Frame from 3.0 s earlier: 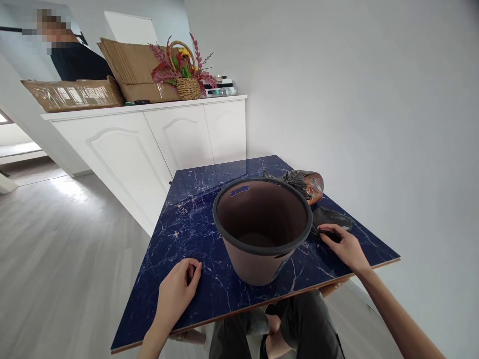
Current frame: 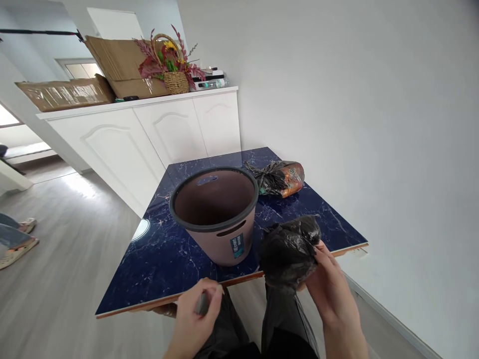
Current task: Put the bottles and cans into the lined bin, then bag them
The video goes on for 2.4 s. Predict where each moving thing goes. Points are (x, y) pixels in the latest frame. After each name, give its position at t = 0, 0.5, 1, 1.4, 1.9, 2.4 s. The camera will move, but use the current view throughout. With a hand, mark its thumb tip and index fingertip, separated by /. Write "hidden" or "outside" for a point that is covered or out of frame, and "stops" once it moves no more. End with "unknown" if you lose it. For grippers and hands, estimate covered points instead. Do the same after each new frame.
black bin liner: (289, 253) (297, 294) (272, 306) (262, 313) (267, 300) (283, 312)
left hand: (218, 286)/(217, 296) (251, 295)/(246, 278) (214, 296)/(209, 308) (232, 296)/(228, 312) (254, 310)/(248, 301) (257, 307)/(251, 318)
right hand: (312, 248)/(304, 233) (306, 263)/(293, 243) (301, 267)/(299, 258) (317, 319)/(314, 307) (277, 335)/(283, 342) (313, 316)/(311, 324)

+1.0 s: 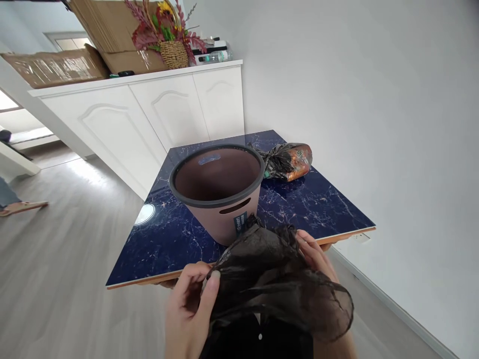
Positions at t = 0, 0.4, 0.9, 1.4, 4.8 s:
black bin liner: (273, 281) (264, 287) (269, 276) (285, 287) (256, 200)
left hand: (214, 270)/(210, 282) (233, 272)/(229, 286) (255, 285)/(249, 276) (258, 283)/(252, 293) (193, 208)/(214, 189)
right hand: (304, 246)/(302, 238) (320, 294)/(318, 283) (278, 308)/(283, 315) (315, 292)/(312, 299) unknown

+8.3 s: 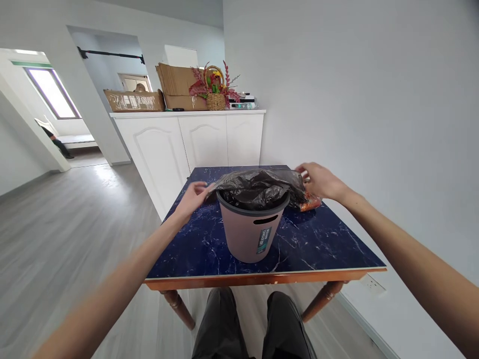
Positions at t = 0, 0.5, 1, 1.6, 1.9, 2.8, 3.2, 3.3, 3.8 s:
pink waste bin with dark rim: (251, 225) (251, 225) (251, 225) (264, 223) (307, 227) (338, 217) stops
black bin liner: (256, 187) (254, 194) (255, 214) (264, 215) (310, 219) (356, 201) stops
left hand: (213, 183)/(206, 186) (218, 206)/(213, 205) (219, 253)/(215, 240) (245, 263)/(222, 215) (223, 249)/(221, 229) (224, 248)/(225, 234) (226, 244)/(227, 229) (228, 242)/(229, 227) (229, 238)/(229, 223)
right hand: (298, 188)/(293, 181) (292, 215)/(300, 210) (296, 248)/(287, 242) (273, 226)/(276, 225) (315, 227)/(315, 224) (316, 231)/(312, 219) (277, 243)/(274, 246) (276, 240)/(275, 243) (277, 235)/(275, 236)

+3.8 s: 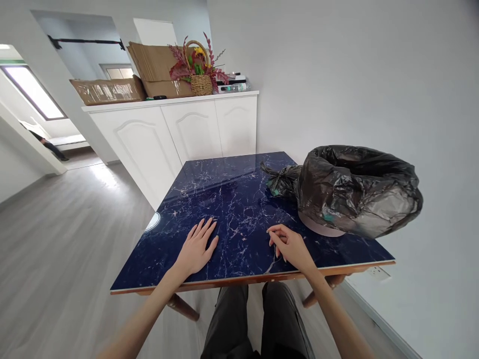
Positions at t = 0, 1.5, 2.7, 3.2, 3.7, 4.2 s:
black plastic bag of bottles and cans: (284, 182) (284, 182) (284, 182) (284, 180) (280, 183) (267, 191)
right hand: (269, 233)/(267, 233) (269, 233)/(268, 235) (264, 194)/(267, 190) (264, 194)/(268, 185) (257, 198)/(257, 189) (249, 208)/(244, 206)

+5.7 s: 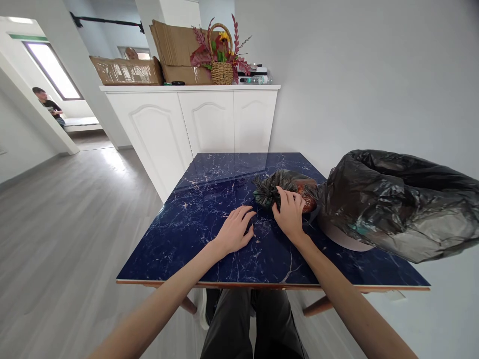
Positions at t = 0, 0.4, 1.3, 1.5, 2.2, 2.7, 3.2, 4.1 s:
black plastic bag of bottles and cans: (287, 191) (268, 192) (263, 196) (261, 196) (261, 196) (258, 199) (263, 200) (264, 199)
left hand: (253, 226)/(259, 214) (253, 215)/(251, 204) (239, 211)/(241, 202) (235, 207)/(234, 199) (239, 206)/(232, 195) (223, 205)/(216, 192) (242, 212)/(245, 214) (237, 212)/(237, 196)
right hand: (277, 203)/(276, 188) (262, 209)/(258, 203) (272, 203)/(270, 197) (278, 199)/(274, 195) (276, 202)/(282, 188) (278, 202)/(286, 187) stops

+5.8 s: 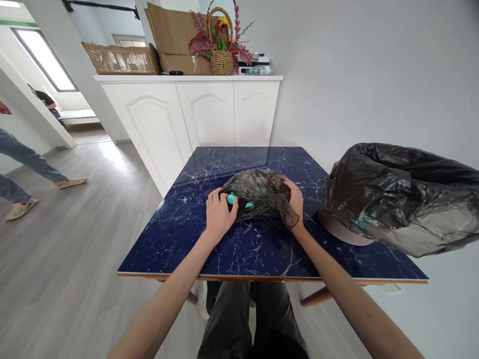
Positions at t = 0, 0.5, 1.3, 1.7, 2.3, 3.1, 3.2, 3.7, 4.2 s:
black plastic bag of bottles and cans: (259, 194) (252, 197) (251, 198) (251, 197) (257, 195) (259, 197) (260, 199) (250, 201) (250, 202)
clear water bottle with teal cap: (232, 199) (183, 185) (169, 184) stops
clear water bottle with teal cap: (250, 205) (250, 205) (250, 205) (250, 205) (250, 205) (249, 190) (242, 191) (150, 204) (154, 198)
left hand: (235, 199)/(231, 199) (173, 161)/(170, 158) (166, 162)/(158, 159) (176, 176)/(167, 165) (246, 202)/(249, 199) (241, 192)/(238, 186) (228, 185)/(226, 180) (135, 168)/(134, 172) (144, 168)/(140, 171)

